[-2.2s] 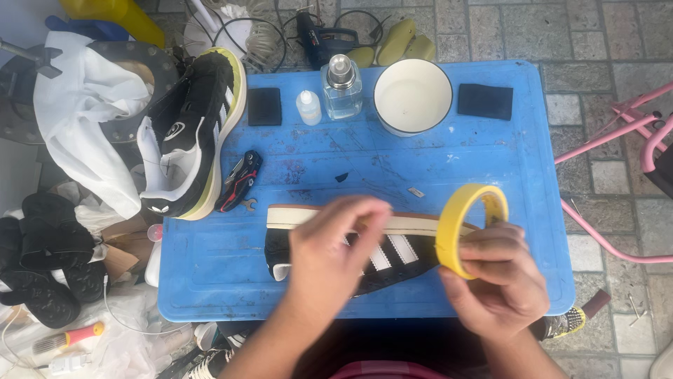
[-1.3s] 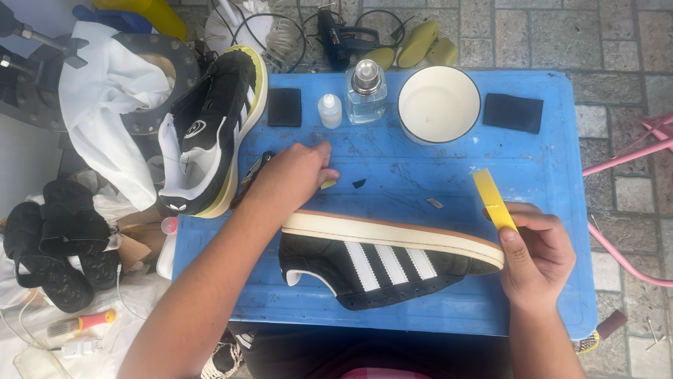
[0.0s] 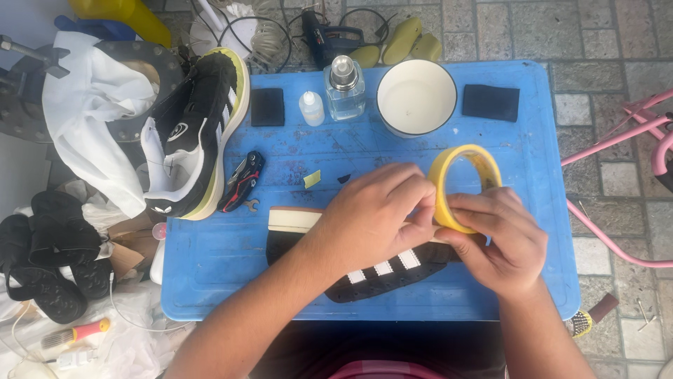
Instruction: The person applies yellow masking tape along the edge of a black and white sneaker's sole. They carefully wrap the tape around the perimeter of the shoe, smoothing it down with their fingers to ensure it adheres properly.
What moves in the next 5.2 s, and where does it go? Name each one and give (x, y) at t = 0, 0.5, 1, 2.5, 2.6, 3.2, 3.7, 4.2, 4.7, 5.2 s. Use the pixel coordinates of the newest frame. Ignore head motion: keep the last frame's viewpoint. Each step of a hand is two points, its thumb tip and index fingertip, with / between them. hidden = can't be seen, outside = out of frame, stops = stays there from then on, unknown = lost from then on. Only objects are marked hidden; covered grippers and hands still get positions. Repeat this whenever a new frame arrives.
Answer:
yellow masking tape roll: (464, 188) (466, 227) (491, 274) (509, 267) stops
black and white sneaker with brown sole: (370, 256) (370, 263) (365, 277) (361, 266) stops
left hand: (429, 217)/(418, 205) (413, 279)/(406, 271) (405, 298)/(400, 293) (404, 284)/(399, 279) (403, 282)/(398, 279) (403, 281)/(397, 280) (404, 281)/(398, 280) (405, 280)/(399, 279) (409, 279)/(395, 276) (409, 273)/(394, 280)
right hand: (431, 233)/(457, 212) (444, 276)/(459, 246) (455, 319)/(474, 288) (485, 309)/(443, 263) (486, 310)/(442, 265) (486, 302)/(438, 262) (486, 300)/(438, 259) (485, 302)/(436, 260) (481, 305)/(435, 262) (483, 308)/(438, 263)

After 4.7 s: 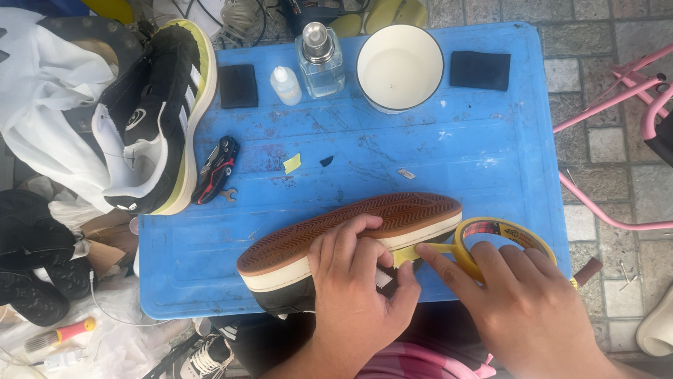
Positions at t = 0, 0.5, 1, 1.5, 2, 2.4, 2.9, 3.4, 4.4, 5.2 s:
yellow masking tape roll: (505, 248) (505, 247) (506, 249) (502, 246) (502, 247) (499, 246) (488, 247) (500, 240) stops
left hand: (401, 265)/(386, 263) (400, 259)/(384, 267) (395, 258)/(380, 268) (393, 258)/(380, 266) (386, 255)/(371, 251) (387, 262)/(373, 218) (389, 251)/(399, 216) (402, 248)/(404, 215) (402, 251)/(403, 218) (414, 245)/(400, 220)
right hand: (476, 288)/(428, 246) (478, 290)/(431, 246) (480, 292)/(430, 247) (478, 285)/(426, 246) (472, 284)/(423, 241) (473, 286)/(420, 241) (473, 293)/(441, 256) (478, 280)/(438, 243) (483, 279)/(438, 239) (474, 292)/(448, 245)

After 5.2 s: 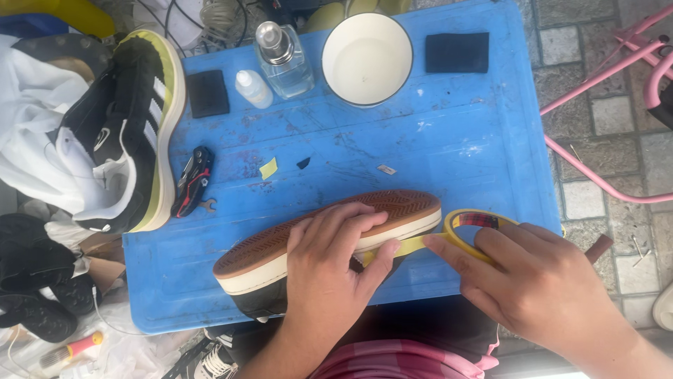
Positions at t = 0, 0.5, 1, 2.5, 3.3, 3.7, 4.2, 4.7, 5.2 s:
yellow masking tape roll: (485, 235) (485, 231) (479, 231) (479, 224) (476, 222) (465, 222) stops
left hand: (395, 243)/(378, 218) (393, 243)/(377, 218) (394, 244)/(376, 216) (406, 235)/(403, 199) (385, 241)/(401, 194) (397, 235)/(395, 198) (405, 236)/(399, 197) stops
right hand: (464, 286)/(433, 239) (464, 275)/(429, 234) (460, 274)/(428, 236) (459, 260)/(432, 229) (460, 256)/(419, 231) (446, 260)/(424, 232) (463, 255)/(438, 227) (457, 255)/(438, 225) (454, 251)/(435, 219)

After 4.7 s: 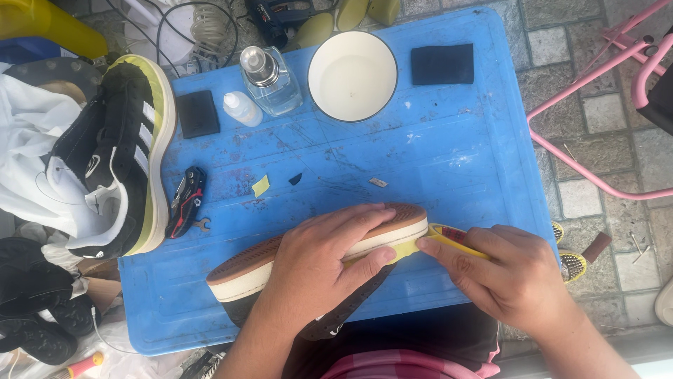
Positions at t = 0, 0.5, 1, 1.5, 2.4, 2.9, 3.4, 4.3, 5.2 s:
yellow masking tape roll: (460, 239) (457, 236) (454, 241) outside (485, 376) outside outside outside outside
black and white sneaker with brown sole: (318, 267) (317, 266) (311, 279) outside outside outside outside stops
left hand: (393, 255)/(387, 213) (392, 251)/(388, 212) (382, 266)/(381, 213) outside/(359, 335) outside outside outside outside outside
right hand: (449, 269)/(427, 241) (445, 264)/(424, 235) (438, 260)/(417, 234) outside/(480, 365) (450, 349)/(464, 331) (470, 352)/(493, 348) (473, 354)/(504, 356) (482, 362)/(512, 369) (471, 369)/outside

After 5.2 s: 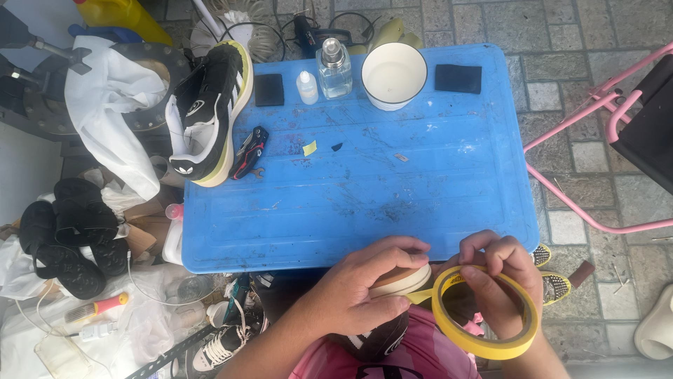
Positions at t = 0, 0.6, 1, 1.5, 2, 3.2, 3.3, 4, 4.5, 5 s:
yellow masking tape roll: (485, 312) (475, 311) (473, 309) (469, 306) (466, 307) (437, 325) (438, 323) (432, 315) (353, 313) (358, 307)
black and white sneaker with brown sole: (389, 303) (386, 302) (386, 301) (386, 300) (387, 300) (363, 302) (363, 302) (357, 301) (286, 310) (286, 310)
left hand: (404, 302)/(417, 262) (400, 297)/(413, 261) (399, 295)/(412, 260) (398, 294)/(411, 259) (396, 294)/(410, 259) (364, 301)/(380, 271) (363, 302)/(379, 272) (375, 308)/(371, 269) (287, 302)/(297, 267) (294, 299)/(301, 265)
right hand: (467, 271)/(489, 273) (462, 269)/(484, 275) (459, 271)/(482, 277) (454, 274)/(475, 281) (448, 274)/(472, 285) (427, 281)/(459, 308) (428, 279)/(460, 307) (424, 276)/(451, 303) (343, 326)/(366, 299) (360, 332)/(368, 297)

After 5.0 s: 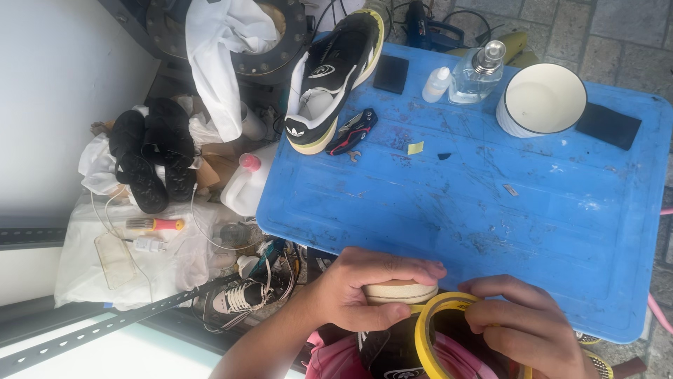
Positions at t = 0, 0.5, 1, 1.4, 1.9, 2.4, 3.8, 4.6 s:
yellow masking tape roll: (469, 340) (475, 343) (468, 346) (476, 352) (487, 354) (491, 351) (487, 349) (500, 353)
black and white sneaker with brown sole: (397, 317) (405, 317) (412, 317) (413, 318) (417, 320) stops
left hand: (407, 308)/(428, 277) (410, 306)/(436, 277) (422, 310)/(440, 278) (422, 312)/(439, 285) (424, 315)/(441, 289) (429, 315)/(439, 291) stops
right hand: (467, 368)/(484, 335) (470, 369)/(489, 340) (459, 365)/(483, 345) outside/(491, 348) (484, 378)/(499, 351) (480, 368)/(512, 358) (495, 354)/(505, 357) (495, 366)/(513, 356)

